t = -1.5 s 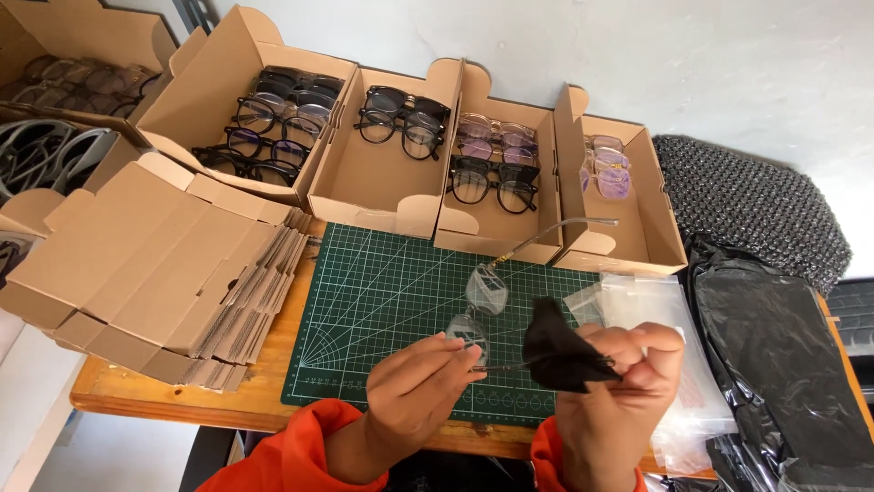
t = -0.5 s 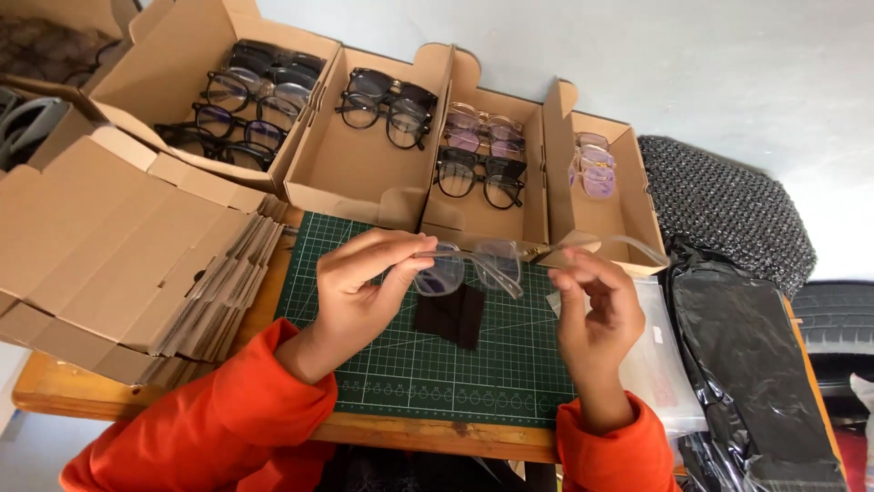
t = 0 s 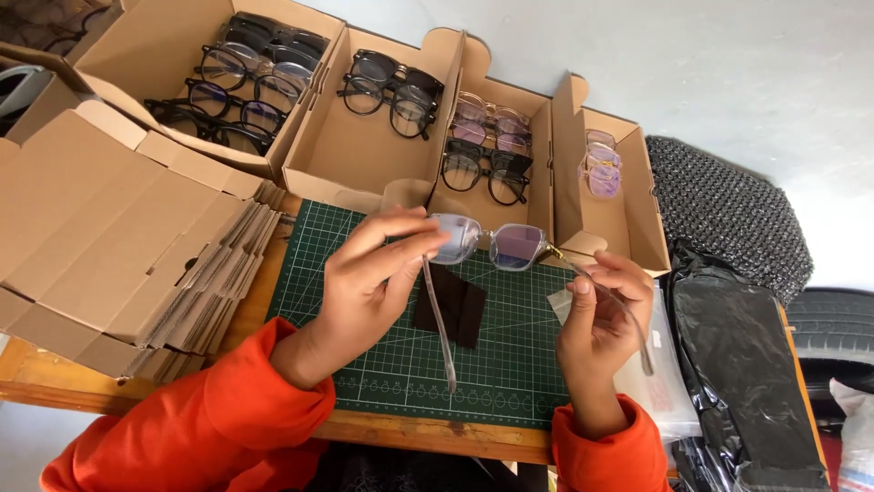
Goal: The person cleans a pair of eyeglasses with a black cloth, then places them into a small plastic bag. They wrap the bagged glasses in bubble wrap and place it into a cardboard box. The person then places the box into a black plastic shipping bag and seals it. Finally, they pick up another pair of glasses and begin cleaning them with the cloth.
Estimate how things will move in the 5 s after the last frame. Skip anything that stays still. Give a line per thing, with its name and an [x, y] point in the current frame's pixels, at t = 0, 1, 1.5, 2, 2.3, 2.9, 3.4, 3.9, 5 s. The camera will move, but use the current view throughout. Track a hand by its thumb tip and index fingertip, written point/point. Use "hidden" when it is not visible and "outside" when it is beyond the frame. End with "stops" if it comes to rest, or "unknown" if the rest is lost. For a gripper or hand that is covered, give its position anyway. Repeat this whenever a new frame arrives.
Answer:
clear-framed eyeglasses: [485, 242] [481, 254] [478, 276] [477, 299] [485, 297] [497, 313] [509, 325] [614, 417] [794, 471]
left hand: [425, 246]/[446, 238] [394, 218]/[394, 190] [410, 232]/[400, 191] [424, 257]/[428, 232] [434, 259]/[436, 234] [455, 281]/[461, 253] [462, 310]/[500, 294] [625, 338]/[625, 332] [673, 301]/[714, 281]
right hand: [586, 276]/[596, 276] [557, 273]/[541, 234] [566, 271]/[562, 236] [567, 299]/[603, 249] [483, 319]/[589, 244] [493, 301]/[504, 287] [513, 313]/[527, 300] [594, 399]/[653, 381] [766, 452]/[786, 426]

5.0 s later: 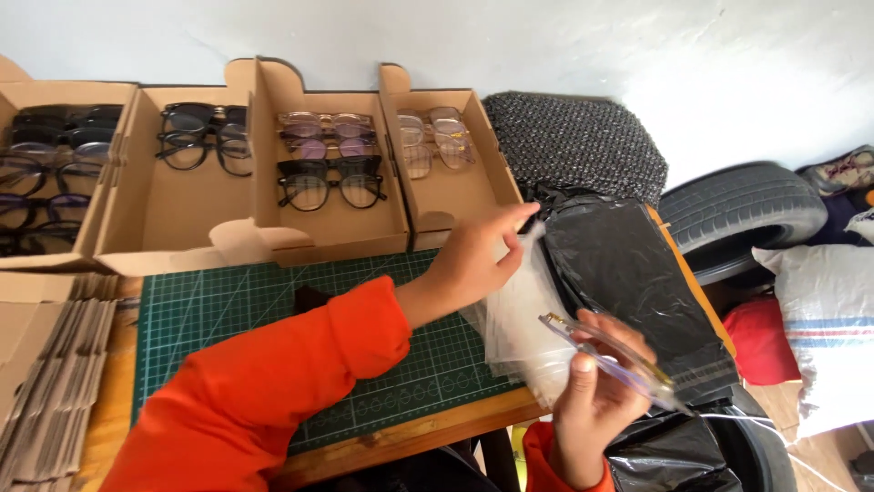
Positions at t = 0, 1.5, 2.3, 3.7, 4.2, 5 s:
clear-framed eyeglasses: [612, 362] [374, 255] [349, 269] [420, 348] [500, 331] [494, 329]
small clear plastic bag: [526, 301] [288, 370] [305, 381] [409, 366] [492, 338] [486, 339]
black bubble wrap sheet: [574, 145] [574, 145] [574, 145] [574, 145] [574, 145] [572, 123]
left hand: [515, 244]/[537, 213] [326, 308]/[330, 286] [332, 311]/[341, 294] [428, 319]/[427, 312] [549, 167]/[539, 158] [541, 98]/[558, 86]
right hand: [583, 356]/[605, 324] [359, 253]/[366, 252] [331, 265]/[373, 195] [437, 339]/[454, 291] [522, 320]/[509, 314] [501, 324]/[500, 309]

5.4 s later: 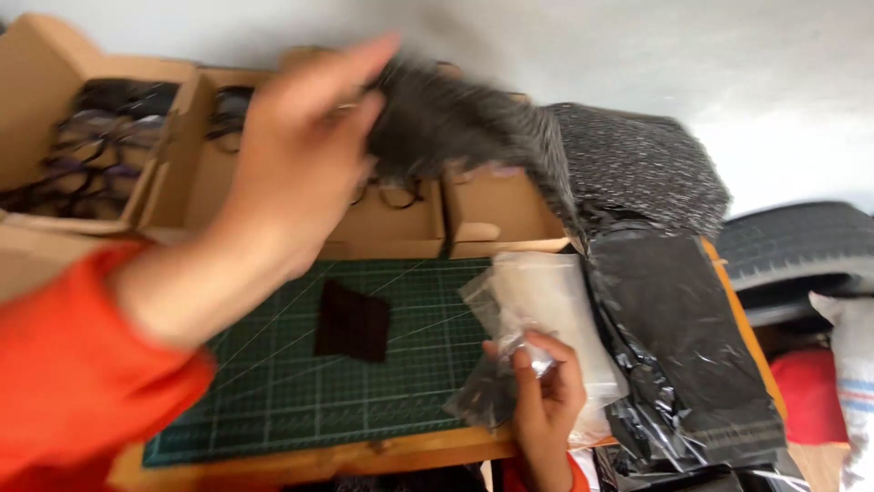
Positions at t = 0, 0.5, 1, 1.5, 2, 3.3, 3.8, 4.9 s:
clear-framed eyeglasses: [508, 372] [504, 385] [379, 411] [422, 427] [341, 407] [326, 439] hidden hidden
small clear plastic bag: [498, 383] [495, 390] [374, 407] [418, 424] [336, 408] [326, 439] hidden hidden
black bubble wrap sheet: [464, 126] [395, 369] [399, 376] [393, 382] [353, 304] [369, 332] [374, 346] [343, 363]
left hand: [385, 118]/[403, 63] [281, 412]/[298, 388] [346, 453]/[368, 417] [329, 364]/[338, 378] [228, 265]/[237, 251] [282, 464]/[270, 420] [281, 415]/[271, 402] [263, 484]/[266, 439]
right hand: [520, 357]/[525, 341] [498, 399]/[513, 384] [391, 426]/[379, 416] [429, 439]/[420, 434] [300, 441]/[261, 437] [401, 443]/[390, 424] [400, 420]/[403, 414] [363, 470]/[349, 423]

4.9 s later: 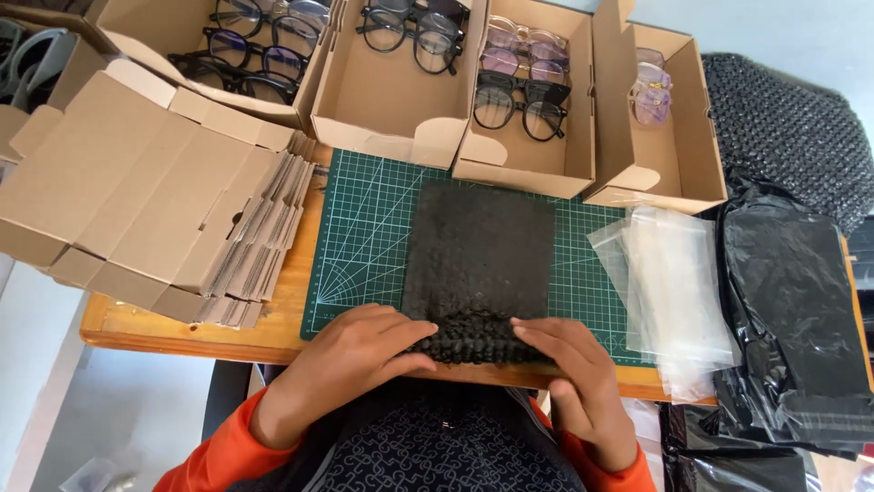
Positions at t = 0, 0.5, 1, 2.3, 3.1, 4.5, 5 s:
black bubble wrap sheet: [481, 280] [499, 290] [488, 291] [399, 272] [379, 274] [496, 267] [496, 267]
small folding cardboard box: [137, 189] [137, 189] [137, 189] [137, 189] [137, 181] [421, 273] [421, 277]
left hand: [431, 368]/[434, 331] [448, 316]/[435, 271] [440, 360]/[454, 308] [287, 294]/[264, 263] [196, 287]/[201, 254] [332, 400]/[342, 329] [316, 350]/[336, 333]
right hand: [549, 374]/[515, 333] [539, 330]/[540, 324] [504, 370]/[513, 331] [479, 294]/[472, 273] [466, 287]/[476, 273] [560, 330]/[527, 298] [521, 345]/[500, 324]

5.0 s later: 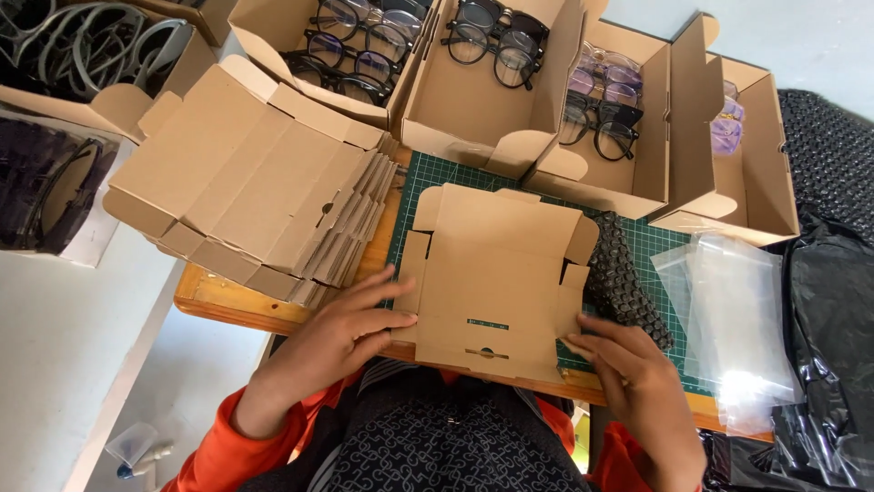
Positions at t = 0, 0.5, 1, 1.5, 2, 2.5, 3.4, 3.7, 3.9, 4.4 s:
black bubble wrap sheet: [625, 277] [625, 277] [625, 277] [625, 277] [625, 277] [625, 277] [540, 298] [478, 294] [478, 291] [500, 303]
small folding cardboard box: [492, 280] [481, 309] [481, 311] [479, 306] [481, 293] [487, 285] [494, 272] [495, 270] [494, 267] [493, 276]
left hand: [396, 339]/[417, 324] [429, 367]/[429, 325] [433, 365]/[443, 269] [443, 386]/[461, 291] [449, 368]/[456, 277] [448, 346]/[427, 340] [460, 331]/[449, 334] [463, 335]/[444, 334] [471, 351]/[468, 287] [479, 366]/[469, 282]
right hand: [589, 356]/[569, 333] [559, 368]/[548, 354] [553, 358]/[559, 349] [532, 387]/[537, 340] [535, 336]/[549, 326] [520, 351]/[543, 341] [584, 333]/[575, 319] [509, 311]/[500, 297] [502, 308]/[499, 291] [554, 300]/[554, 289]

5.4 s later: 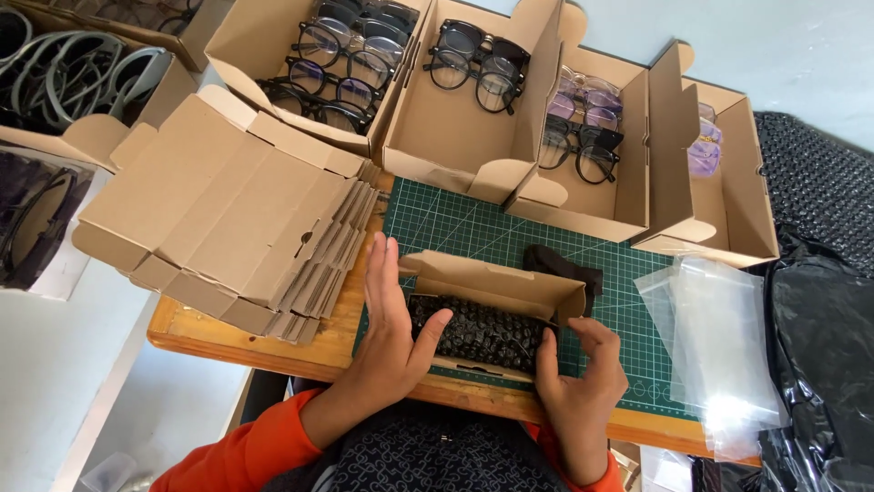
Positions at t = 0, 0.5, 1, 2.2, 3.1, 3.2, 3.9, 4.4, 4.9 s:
small folding cardboard box: [489, 314] [491, 330] [479, 337] [561, 406] [746, 488] outside outside outside outside
black plastic shipping bag: [825, 362] [825, 362] [825, 362] [825, 362] [825, 362] [825, 362] outside [759, 265] [607, 309]
left hand: [445, 309]/[394, 242] [456, 321]/[420, 276] [479, 392]/[434, 328] [529, 416]/[565, 430] [841, 476]/outside outside/[869, 485] outside outside/[805, 490] [564, 385]/[617, 393]
right hand: [552, 333]/[572, 323] [564, 332]/[592, 315] [500, 380]/[523, 354] [559, 449]/[591, 381] outside outside outside outside outside/[648, 489]

